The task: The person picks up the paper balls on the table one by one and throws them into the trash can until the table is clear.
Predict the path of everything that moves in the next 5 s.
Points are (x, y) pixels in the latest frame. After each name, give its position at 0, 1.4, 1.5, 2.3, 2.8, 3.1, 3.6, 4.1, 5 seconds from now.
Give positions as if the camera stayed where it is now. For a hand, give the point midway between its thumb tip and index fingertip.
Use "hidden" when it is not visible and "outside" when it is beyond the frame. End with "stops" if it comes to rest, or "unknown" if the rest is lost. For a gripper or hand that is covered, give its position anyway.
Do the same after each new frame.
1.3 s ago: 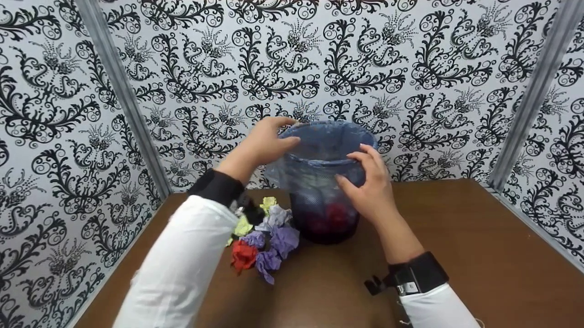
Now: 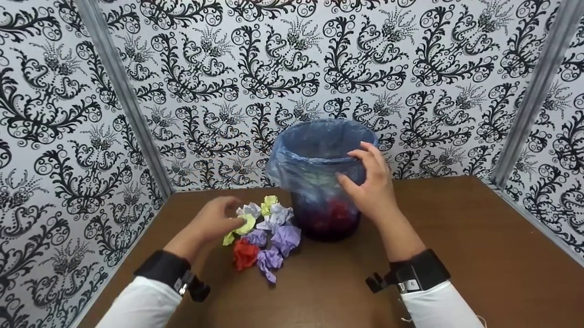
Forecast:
red crumpled paper ball: (245, 254) (242, 254) (241, 255) (225, 227) (217, 192) (218, 170) (238, 138) (266, 125) (311, 137)
left hand: (245, 214) (240, 254) (239, 254) (222, 231) (214, 196) (215, 174) (235, 142) (265, 128) (309, 141)

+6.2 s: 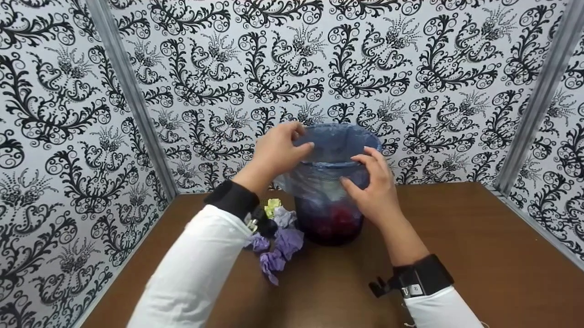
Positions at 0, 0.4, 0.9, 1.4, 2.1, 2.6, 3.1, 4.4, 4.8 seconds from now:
purple crumpled paper ball with a tail: (272, 264) (272, 264) (272, 264) (272, 264) (272, 264) (272, 266) (269, 269) (246, 183) (259, 143)
left hand: (311, 144) (291, 145) (266, 177) (270, 222) (273, 266) (274, 271) (268, 272) (252, 188) (263, 149)

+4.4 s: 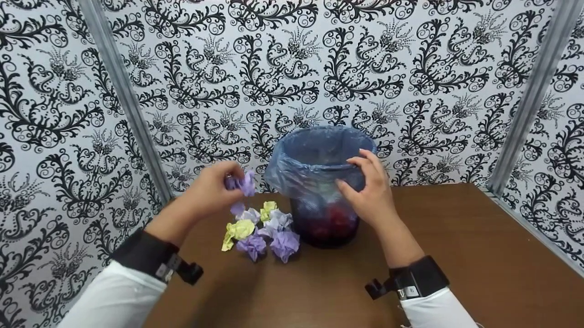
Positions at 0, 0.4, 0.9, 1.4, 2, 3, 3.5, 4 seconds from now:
purple crumpled paper ball with a tail: (242, 186) (254, 146) (279, 122) (300, 120) (308, 134) hidden hidden hidden
left hand: (247, 191) (259, 151) (281, 126) (302, 125) (310, 142) (282, 149) (270, 184) (288, 242)

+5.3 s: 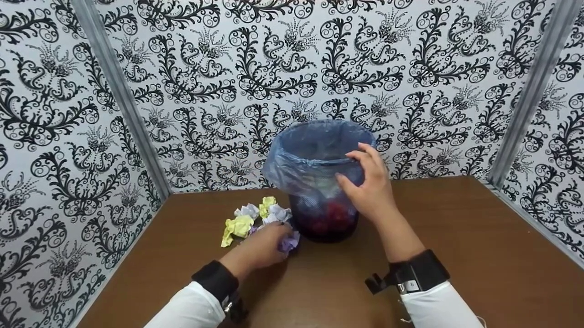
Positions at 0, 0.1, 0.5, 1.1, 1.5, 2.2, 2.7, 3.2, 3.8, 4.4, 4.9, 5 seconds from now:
large purple crumpled paper ball: (289, 241) (288, 239) (274, 227) (252, 199) (243, 173) (233, 157) (234, 136) (253, 113) (285, 103) (306, 109) (315, 119) (316, 122)
left hand: (290, 250) (290, 248) (276, 236) (256, 206) (248, 180) (240, 163) (241, 142) (262, 118) (295, 108) (314, 116) (319, 130) (320, 132)

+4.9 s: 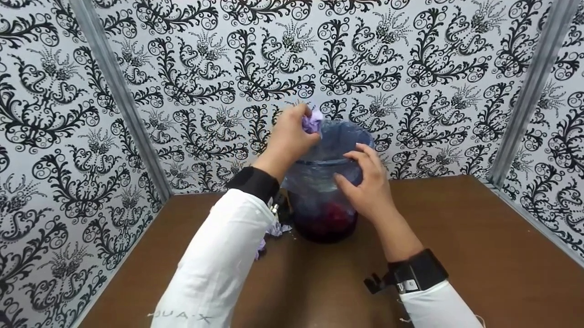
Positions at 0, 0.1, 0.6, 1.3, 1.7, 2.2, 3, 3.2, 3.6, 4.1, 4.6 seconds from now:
small purple crumpled paper ball: (261, 246) (261, 246) (261, 246) (261, 246) (261, 246) (261, 246) (251, 242) (248, 243) (243, 243) (233, 218) (242, 182)
white crumpled paper ball: (272, 224) (272, 224) (272, 224) (272, 224) (272, 224) (272, 224) (271, 226) (269, 228) (266, 235) stops
left hand: (317, 131) (318, 132) (320, 129) (272, 161) (261, 206) (260, 238) (256, 249) (254, 249) (247, 248) (239, 222) (250, 186)

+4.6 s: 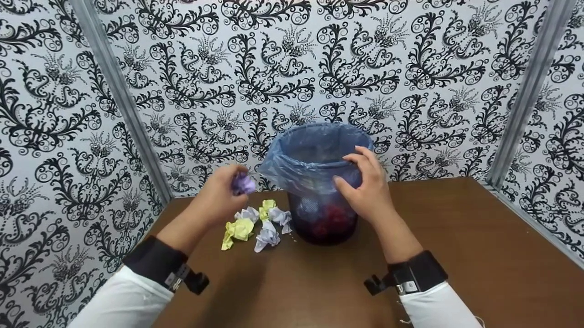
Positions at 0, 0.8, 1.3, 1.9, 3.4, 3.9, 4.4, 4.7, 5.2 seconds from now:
small purple crumpled paper ball: (243, 184) (280, 127) (303, 125) (323, 156) hidden hidden hidden hidden hidden
left hand: (250, 188) (288, 130) (310, 127) (321, 136) (239, 211) (240, 232) (237, 239) (236, 240) (228, 235)

